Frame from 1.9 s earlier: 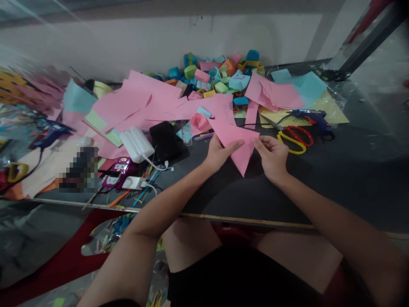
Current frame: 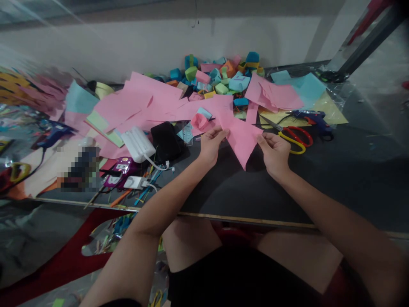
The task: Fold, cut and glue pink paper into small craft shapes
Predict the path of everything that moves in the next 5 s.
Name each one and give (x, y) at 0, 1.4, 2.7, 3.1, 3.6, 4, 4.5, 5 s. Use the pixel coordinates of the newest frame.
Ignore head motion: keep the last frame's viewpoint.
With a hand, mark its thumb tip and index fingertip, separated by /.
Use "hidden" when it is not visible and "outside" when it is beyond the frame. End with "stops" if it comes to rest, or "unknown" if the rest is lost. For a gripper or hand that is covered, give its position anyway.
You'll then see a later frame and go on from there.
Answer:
folded pink paper triangle: (242, 139) (241, 141) (259, 122) (258, 124) (252, 127) (248, 129) (242, 124) (234, 129)
left hand: (230, 128)/(225, 130) (233, 131)/(231, 131) (255, 160)/(250, 160) (254, 159)/(249, 159) (250, 154)/(245, 155) (249, 147)/(242, 153) (245, 139)/(237, 150) unknown
right hand: (255, 135)/(256, 136) (254, 136)/(255, 137) (276, 126)/(273, 132) (277, 125)/(271, 131) (270, 127)/(268, 130) (264, 129)/(262, 132) (233, 158)/(240, 160) (239, 160)/(243, 162)

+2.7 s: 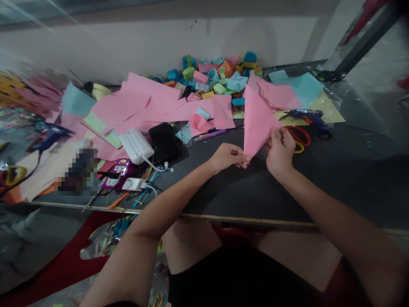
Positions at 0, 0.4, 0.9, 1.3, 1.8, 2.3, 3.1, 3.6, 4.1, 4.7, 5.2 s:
folded pink paper triangle: (258, 122) (256, 124) (251, 127) (247, 128) (240, 124) (232, 130) (243, 142) (242, 142) (241, 143) (244, 140) (246, 138)
left hand: (254, 160)/(248, 160) (253, 159)/(248, 159) (249, 153)/(243, 155) (248, 147)/(241, 153) (244, 139)/(235, 150) unknown
right hand: (274, 125)/(272, 132) (275, 124)/(270, 130) (269, 126)/(267, 130) (262, 128)/(261, 132) (232, 158)/(238, 160) (238, 160)/(242, 162) (250, 136)/(251, 141) (251, 136)/(251, 142) (251, 137)/(252, 146) (254, 133)/(253, 143) (258, 131)/(256, 142)

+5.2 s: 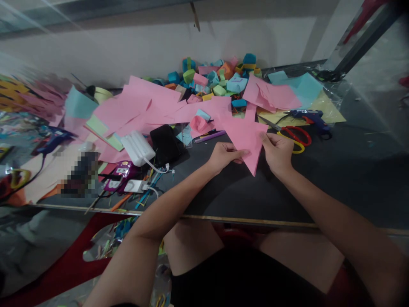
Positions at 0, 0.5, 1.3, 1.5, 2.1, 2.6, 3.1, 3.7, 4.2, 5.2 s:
folded pink paper triangle: (246, 139) (245, 140) (243, 141) (242, 140) (245, 141) (244, 140) (247, 135) (234, 127) (234, 129) (240, 132)
left hand: (251, 151)/(244, 153) (246, 143)/(241, 145) (245, 143)/(239, 145) (242, 141)/(238, 144) (246, 144)/(240, 149) (221, 129)/(217, 132) (242, 140)/(237, 145) (231, 132)/(228, 139) (208, 115)/(207, 123) (225, 134)/(225, 128)
right hand: (259, 132)/(257, 143) (254, 134)/(253, 142) (253, 135)/(252, 141) (237, 153)/(241, 155) (236, 157)/(237, 151) (239, 157)/(241, 159) (239, 152)/(240, 150) (236, 154)/(240, 157) (238, 155)/(240, 158) (259, 131)/(245, 141)

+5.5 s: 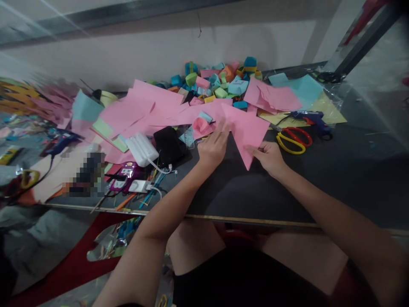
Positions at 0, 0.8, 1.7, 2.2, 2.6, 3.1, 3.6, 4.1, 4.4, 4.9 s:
folded pink paper triangle: (247, 131) (233, 124) (240, 131) (244, 142) (245, 142) (238, 136) (230, 141) (238, 161) (250, 139) (236, 126)
left hand: (230, 135)/(228, 128) (240, 138)/(237, 143) (231, 143)/(235, 140) (243, 151)/(245, 150) (245, 148)/(247, 147) (230, 139)/(232, 137) (219, 129)/(221, 129) (237, 141)/(243, 139) (230, 133)/(235, 129) (228, 134)/(229, 131)
right hand: (243, 147)/(244, 150) (244, 145)/(247, 149) (260, 135)/(265, 135) (249, 147)/(250, 148) (251, 145)/(251, 148) (267, 138)/(267, 141) (275, 133)/(277, 129) (251, 142)/(250, 144) (258, 134)/(262, 133) (257, 142)/(265, 138)

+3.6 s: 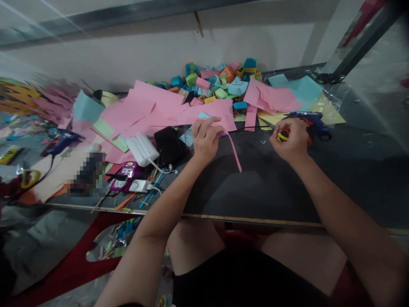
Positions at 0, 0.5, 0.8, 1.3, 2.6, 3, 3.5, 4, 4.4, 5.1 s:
folded pink paper triangle: (229, 141) (238, 161) (249, 139) (236, 127) (233, 132) (239, 139) (221, 144) (222, 139) (222, 139) (239, 126)
left hand: (219, 129)/(220, 129) (236, 141)/(242, 139) (229, 133)/(234, 130) (227, 134)/(229, 132) (225, 136)/(228, 134) (236, 144)/(241, 141) (241, 149)/(247, 148) (238, 147)/(244, 146) (236, 145)/(242, 143) (242, 146)/(238, 144)
right hand: (274, 133)/(276, 129) (250, 142)/(249, 144) (257, 134)/(261, 134) (256, 142)/(265, 138) (270, 137)/(272, 139) (259, 142)/(259, 144) (252, 147)/(253, 149) (258, 147)/(260, 149) (263, 145)/(268, 147) (252, 139)/(253, 139)

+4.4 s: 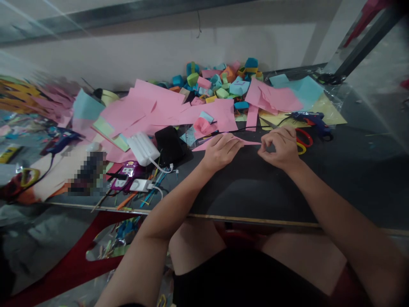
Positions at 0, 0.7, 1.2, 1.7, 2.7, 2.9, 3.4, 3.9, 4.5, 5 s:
folded pink paper triangle: (224, 139) (240, 126) (240, 123) (247, 132) (238, 146) (247, 157) (237, 134) (225, 126) (221, 120) (214, 119)
scissors with yellow and red handles: (298, 139) (298, 139) (298, 139) (298, 139) (298, 139) (298, 139) (298, 139) (298, 139) (287, 133) (277, 137)
left hand: (237, 145)/(243, 143) (243, 146)/(239, 144) (231, 129)/(232, 136) (240, 135)/(235, 143) (241, 147)/(245, 142) (238, 151)/(253, 143) (237, 136)/(236, 140) (243, 138)/(238, 143) (241, 135)/(237, 142) (237, 130)/(233, 138)
right hand: (265, 145)/(269, 147) (254, 139)/(255, 139) (253, 138)/(254, 139) (254, 138)/(253, 141) (256, 141)/(253, 140) (258, 141)/(255, 139) (251, 142)/(251, 139) (246, 147)/(246, 141) (276, 142)/(275, 138) (274, 142)/(282, 141)

